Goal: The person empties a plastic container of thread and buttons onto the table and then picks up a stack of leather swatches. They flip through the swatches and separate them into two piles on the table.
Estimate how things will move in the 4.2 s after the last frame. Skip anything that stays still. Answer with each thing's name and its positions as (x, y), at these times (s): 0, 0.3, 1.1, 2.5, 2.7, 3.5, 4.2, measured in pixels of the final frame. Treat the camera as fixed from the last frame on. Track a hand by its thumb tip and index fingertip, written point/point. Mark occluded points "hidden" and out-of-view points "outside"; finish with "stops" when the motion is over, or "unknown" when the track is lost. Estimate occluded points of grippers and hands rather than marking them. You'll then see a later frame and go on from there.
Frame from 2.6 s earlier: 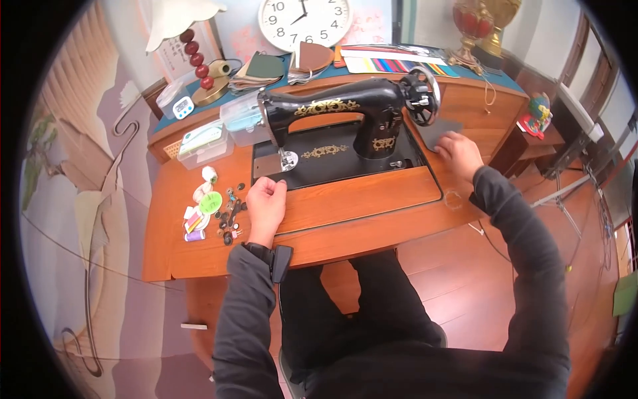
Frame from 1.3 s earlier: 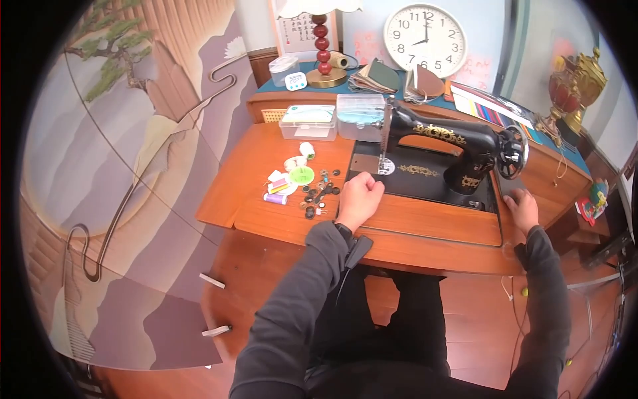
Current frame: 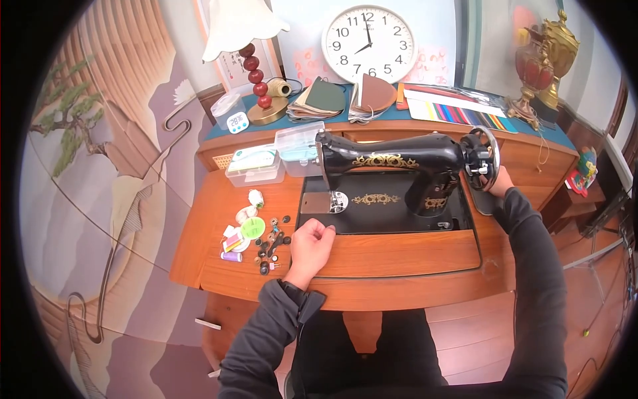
stack of leather swatches with dark green top: (321, 99) (321, 99) (321, 99) (311, 38) (275, 46) (430, 265) (421, 263)
metal binder ring: hidden hidden hidden outside outside (446, 238) (439, 230)
left hand: (331, 227)/(324, 237) (331, 227)/(324, 237) (316, 222)/(313, 234) (308, 59)/(286, 49) (281, 89)/(250, 61) (426, 288)/(401, 231) (422, 270)/(402, 230)
right hand: (480, 179)/(482, 173) (477, 176)/(480, 170) (474, 169)/(475, 162) (473, 166)/(474, 158) (476, 160)/(476, 155) (458, 263)/(443, 228) (458, 229)/(437, 218)

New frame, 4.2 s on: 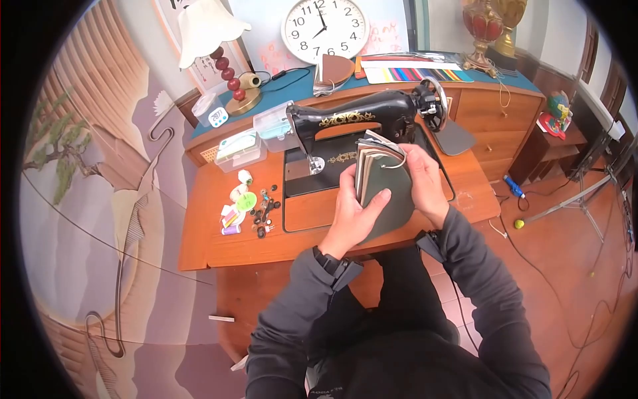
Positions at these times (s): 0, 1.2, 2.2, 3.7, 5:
stack of leather swatches with dark green top: (385, 188) (387, 206) (390, 231) (395, 223) (384, 207)
metal binder ring: (395, 159) (388, 175) (411, 189) (414, 186) (403, 180)
left hand: (387, 192)/(365, 166) (402, 210)/(378, 172) (416, 221)/(405, 186) (411, 216)/(396, 183) (395, 192)/(371, 153)
right hand: (409, 153)/(392, 151) (406, 211)/(411, 186) (422, 179)/(412, 173) (428, 189)/(433, 176) (411, 198)/(411, 182)

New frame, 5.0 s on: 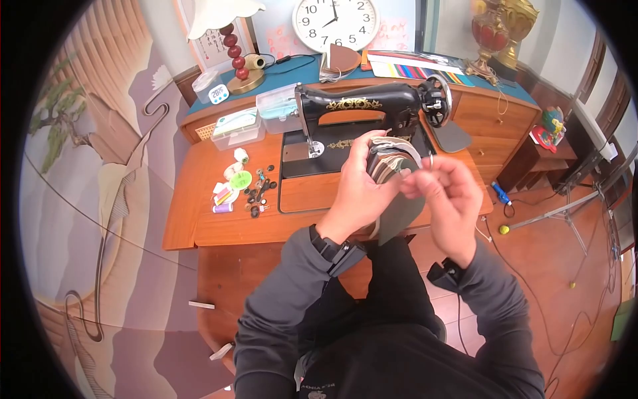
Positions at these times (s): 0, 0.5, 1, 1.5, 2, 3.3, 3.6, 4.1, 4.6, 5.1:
stack of leather swatches with dark green top: (397, 185) (400, 181) (408, 169) (409, 174) (415, 179) stops
metal binder ring: (419, 160) (413, 145) (432, 129) (429, 138) (430, 137) (431, 128) stops
left hand: (405, 173)/(385, 133) (406, 183)/(382, 143) (405, 194)/(381, 156) (406, 196)/(384, 171) (425, 173)/(403, 132) (417, 182)/(391, 150) stops
right hand: (426, 177)/(425, 162) (427, 112)/(420, 117) (444, 89)/(441, 108) (440, 104)/(437, 119) (437, 101)/(435, 115) (444, 110)/(427, 123) (450, 116)/(433, 127) (448, 119)/(433, 125) (443, 127)/(428, 140) (443, 124)/(434, 147)

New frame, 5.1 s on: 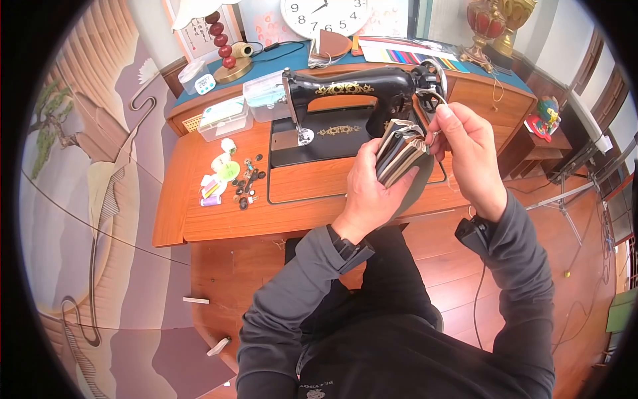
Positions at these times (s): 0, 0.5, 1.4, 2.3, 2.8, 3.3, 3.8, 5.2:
stack of leather swatches with dark green top: (408, 166) (408, 165) (410, 167) (419, 173) (413, 169) (407, 166) (409, 171) (437, 171)
metal binder ring: (433, 112) (425, 114) (423, 122) (423, 138) (421, 135) (430, 134) (464, 133) (465, 188)
left hand: (411, 171)/(384, 139) (414, 170)/(388, 142) (415, 172)/(390, 142) (422, 176)/(400, 148) (419, 173)/(396, 144) (408, 169)/(383, 141) (412, 170)/(387, 142) (442, 176)/(423, 144)
right hand: (441, 107)/(431, 132) (438, 103)/(431, 131) (432, 101)/(433, 129) (404, 114)/(421, 132) (400, 112)/(416, 129) (436, 114)/(431, 129) (471, 132)/(463, 138) (454, 178)/(457, 151)

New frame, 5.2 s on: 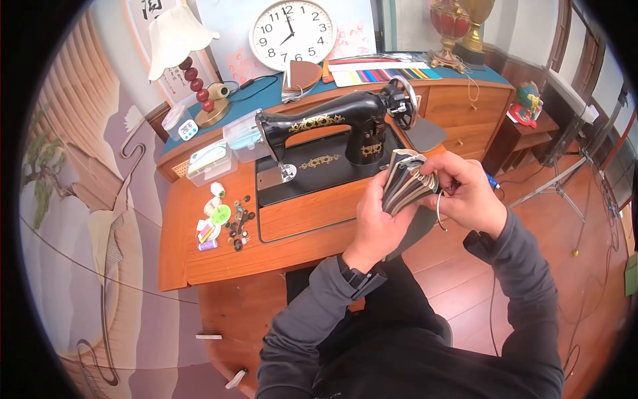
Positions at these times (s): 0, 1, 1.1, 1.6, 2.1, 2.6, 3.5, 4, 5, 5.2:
stack of leather swatches with dark green top: (411, 195) (432, 218) (423, 210) (414, 209) (418, 208) (333, 207) (313, 224) (315, 222) (325, 221) (325, 221)
metal binder ring: (440, 207) (420, 187) (409, 178) (401, 175) (419, 189) (455, 186) (453, 205) (451, 207) (418, 255) (418, 260)
left hand: (417, 198)/(395, 169) (414, 176)/(400, 163) (406, 172)/(392, 164) (390, 178)/(375, 162) (392, 178)/(387, 167) (300, 158)/(305, 160) (286, 204)/(284, 196) (287, 208)/(276, 196) (374, 235)/(366, 241) (405, 229)/(393, 237)
right hand: (428, 199)/(426, 173) (423, 172)/(415, 157) (412, 170)/(404, 156) (396, 167)/(395, 158) (414, 177)/(414, 165) (441, 171)/(440, 179) (440, 191)/(439, 197) (442, 194)/(443, 199) (409, 255)/(419, 232) (410, 258)/(419, 234)

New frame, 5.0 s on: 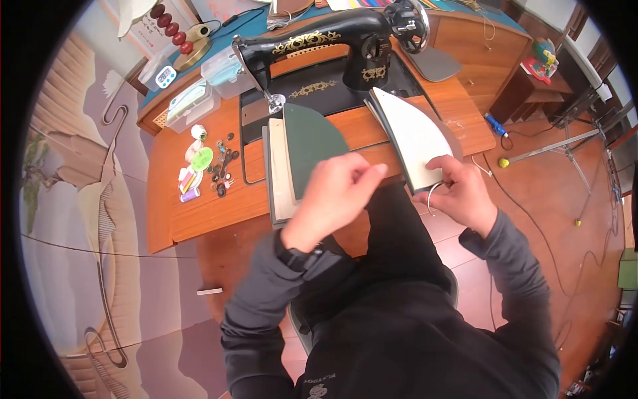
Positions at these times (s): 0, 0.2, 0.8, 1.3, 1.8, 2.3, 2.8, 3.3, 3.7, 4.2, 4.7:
metal binder ring: (432, 198) (432, 205) (438, 207) (452, 203) (450, 203) (483, 164) (462, 203) (481, 167) (492, 163) (475, 168) (487, 147)
white leather swatches: (416, 138) (420, 137) (422, 140) (292, 138) (300, 150) (297, 161) stops
brown leather swatch: (452, 140) (452, 140) (452, 140) (425, 139) (426, 137) (436, 119) (425, 131) (440, 103) (447, 99) (430, 110) (445, 90)
blue leather swatch: hidden hidden (411, 167) (411, 167) (411, 167) (424, 147) (425, 173) (442, 120) (447, 115) (425, 114) (441, 95)
dark green leather swatch: hidden hidden hidden hidden hidden hidden (421, 184) (425, 148) (430, 148) (434, 142) (447, 112)
left hand: (379, 171)/(368, 178) (417, 164)/(401, 174) (420, 157)/(411, 167) (283, 164)/(284, 162) (312, 173)/(304, 171) (419, 170)/(409, 179) (418, 154)/(420, 163) (414, 164)/(407, 174) (418, 156)/(414, 165) (419, 138)/(423, 142) (412, 147)/(409, 144)
right hand: (420, 197)/(433, 169) (422, 201)/(434, 173) (433, 198)/(447, 165) (443, 192)/(458, 162) (445, 190)/(452, 163) (474, 140)/(467, 137) (446, 178)/(446, 164) (474, 139)/(471, 132) (483, 136)/(480, 129) (470, 140)/(471, 127) (478, 122)/(475, 118)

